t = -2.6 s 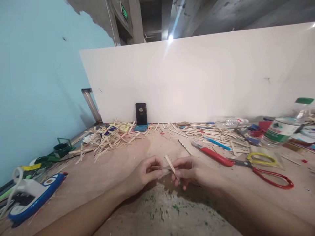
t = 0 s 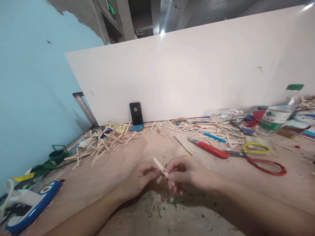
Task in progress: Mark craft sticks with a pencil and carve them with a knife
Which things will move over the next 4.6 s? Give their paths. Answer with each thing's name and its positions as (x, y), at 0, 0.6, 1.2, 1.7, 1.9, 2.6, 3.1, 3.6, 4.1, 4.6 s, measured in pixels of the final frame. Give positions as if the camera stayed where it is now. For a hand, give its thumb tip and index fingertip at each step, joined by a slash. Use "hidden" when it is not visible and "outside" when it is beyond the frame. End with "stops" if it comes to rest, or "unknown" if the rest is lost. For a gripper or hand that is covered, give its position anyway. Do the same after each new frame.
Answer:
wooden craft stick: (162, 169) (179, 139) (172, 158) (167, 166) (170, 164) (177, 157) (176, 152) (174, 144) (167, 149) (167, 150)
wooden craft stick: (160, 177) (158, 158) (156, 161) (161, 168) (160, 163) (165, 162) (161, 169) (156, 156) (154, 154) (155, 150)
left hand: (162, 171)/(162, 180) (156, 159)/(158, 169) (161, 167)/(161, 163) (165, 171)/(161, 180) (161, 166)/(160, 175) (159, 165)/(148, 178) (160, 171)/(149, 182) (153, 159)/(150, 170) (152, 159)/(152, 167) (153, 157)/(156, 161)
right hand: (165, 180)/(167, 180) (181, 147)/(183, 152) (180, 151)/(174, 150) (168, 167)/(169, 176) (170, 161)/(177, 173) (181, 160)/(186, 161) (188, 166)/(184, 171) (183, 142)/(186, 143) (177, 146)/(178, 147) (177, 151)/(175, 151)

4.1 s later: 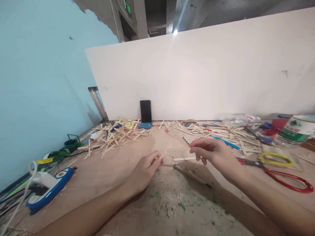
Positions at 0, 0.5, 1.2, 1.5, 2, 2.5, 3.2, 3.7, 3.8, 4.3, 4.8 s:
wooden craft stick: (180, 149) (179, 151) (181, 152) (181, 155) (180, 166) (177, 177) (177, 177) (177, 177) (177, 177) (174, 176) (182, 149)
wooden craft stick: (164, 153) (166, 150) (166, 149) (167, 152) (170, 160) (174, 168) (177, 167) (175, 167) (176, 167) (176, 157) (178, 160)
left hand: (163, 158)/(162, 166) (164, 156)/(166, 160) (163, 155)/(165, 162) (164, 157)/(164, 166) (168, 160)/(163, 173) (171, 166)/(159, 177) (170, 161)/(162, 177) (172, 164)/(165, 178) (173, 166)/(166, 179) (171, 160)/(167, 172) (172, 162)/(168, 172)
right hand: (190, 148)/(190, 149) (189, 153)/(187, 153) (190, 153)/(187, 154) (190, 154)/(187, 155) (190, 158)/(185, 160) (182, 159)/(190, 171) (181, 172)/(189, 184) (180, 167)/(181, 174) (182, 163)/(176, 162) (183, 176)/(181, 181) (190, 153)/(188, 155)

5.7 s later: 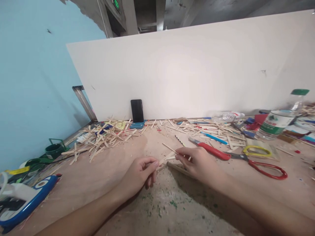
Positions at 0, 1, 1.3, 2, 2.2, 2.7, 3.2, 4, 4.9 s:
wooden craft stick: (171, 149) (164, 164) (162, 163) (161, 162) (162, 162) (162, 163) (163, 164) (159, 157) (159, 156)
wooden craft stick: (165, 159) (165, 167) hidden hidden hidden hidden hidden (160, 152) (158, 153)
wooden craft stick: (173, 158) (173, 158) (173, 158) (176, 158) (177, 155) (175, 144) (168, 154) (173, 150) (167, 167)
left hand: (163, 161)/(160, 172) (166, 167)/(167, 174) (167, 166)/(166, 175) (162, 161)/(160, 171) (163, 162)/(161, 172) (164, 163)/(161, 173) (164, 163)/(162, 171) (163, 160)/(158, 167) (162, 158)/(159, 163)
right hand: (177, 155)/(177, 162) (173, 169)/(177, 182) (170, 170)/(174, 181) (177, 159)/(176, 152) (177, 156)/(177, 150) (178, 148)/(177, 148) (174, 160)/(173, 157) (174, 159)/(172, 153) (172, 165)/(176, 166)

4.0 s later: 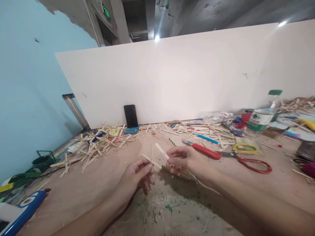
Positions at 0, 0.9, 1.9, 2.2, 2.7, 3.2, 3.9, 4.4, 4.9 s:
wooden craft stick: (152, 161) (151, 160) (153, 163) (154, 162) (154, 163) (154, 163) (162, 173) (169, 180) (154, 176)
wooden craft stick: (153, 156) (151, 157) (152, 159) (153, 160) (155, 161) (154, 161) (157, 166) (165, 178) hidden
wooden craft stick: (164, 153) (155, 170) (158, 169) (158, 168) (158, 169) (158, 170) (158, 170) (157, 166) (152, 174)
left hand: (155, 164)/(152, 172) (154, 162)/(152, 168) (158, 168)/(154, 171) (158, 168)/(154, 174) (160, 170)/(155, 175) (159, 169)/(156, 175) (162, 174)/(156, 182) (159, 182)/(157, 180) (158, 174)/(156, 186)
right hand: (166, 162)/(165, 156) (163, 169)/(168, 169) (163, 168)/(160, 170) (163, 168)/(160, 170) (164, 166)/(159, 170) (163, 167)/(160, 171) (163, 168)/(161, 177) (162, 165)/(165, 175) (156, 174)/(161, 181)

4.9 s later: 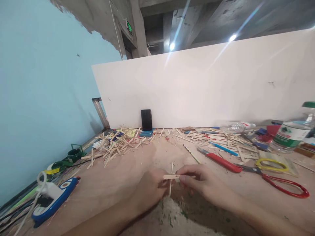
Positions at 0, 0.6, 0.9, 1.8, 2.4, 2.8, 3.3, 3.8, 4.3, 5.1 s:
wooden craft stick: (171, 179) (171, 179) (170, 186) (172, 185) (178, 189) (179, 184) (174, 170) (176, 172) (176, 172) hidden
wooden craft stick: hidden hidden hidden hidden (180, 191) (182, 184) hidden hidden hidden hidden
wooden craft stick: (173, 176) (173, 176) (175, 186) (176, 188) (174, 192) (176, 184) (171, 164) (172, 168) (171, 169) (171, 171)
left hand: (175, 178)/(172, 190) (168, 178)/(168, 186) (169, 180)/(166, 189) (170, 183)/(167, 190) (177, 190)/(173, 194) (175, 182)/(173, 188) (170, 176)/(160, 189) (172, 181)/(163, 194) (172, 182)/(162, 195) (173, 182)/(164, 196)
right hand: (175, 177)/(178, 185) (177, 179)/(183, 191) (179, 186)/(187, 197) (179, 186)/(185, 197) (179, 189)/(184, 198) (179, 183)/(184, 192) (176, 175)/(181, 181) (174, 182)/(178, 185) (177, 179)/(179, 188) (176, 181)/(178, 190)

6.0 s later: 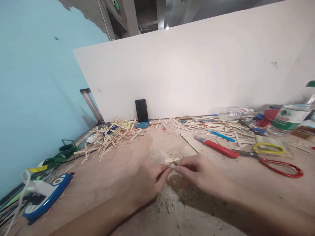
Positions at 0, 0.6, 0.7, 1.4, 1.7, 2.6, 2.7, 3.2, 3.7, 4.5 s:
wooden craft stick: (173, 161) (173, 161) (173, 161) (174, 162) (172, 161) (173, 171) (173, 172) (174, 178) (177, 178) (180, 191)
wooden craft stick: (167, 158) (170, 160) (170, 160) (170, 159) (171, 159) (170, 160) (170, 161) (169, 169) (170, 177) (171, 188)
left hand: (170, 170)/(171, 178) (168, 171)/(166, 184) (168, 170)/(165, 184) (171, 171)/(170, 181) (170, 168)/(173, 173) (172, 168)/(173, 180) (171, 170)/(175, 181) (170, 173)/(175, 183) (174, 175)/(178, 176) (172, 168)/(171, 177)
right hand: (173, 167)/(182, 181) (175, 168)/(182, 178) (174, 172)/(182, 180) (177, 171)/(181, 180) (177, 170)/(182, 180) (172, 170)/(177, 178) (174, 171)/(177, 179) (174, 178)/(181, 186) (175, 182)/(182, 187) (180, 187)/(186, 199)

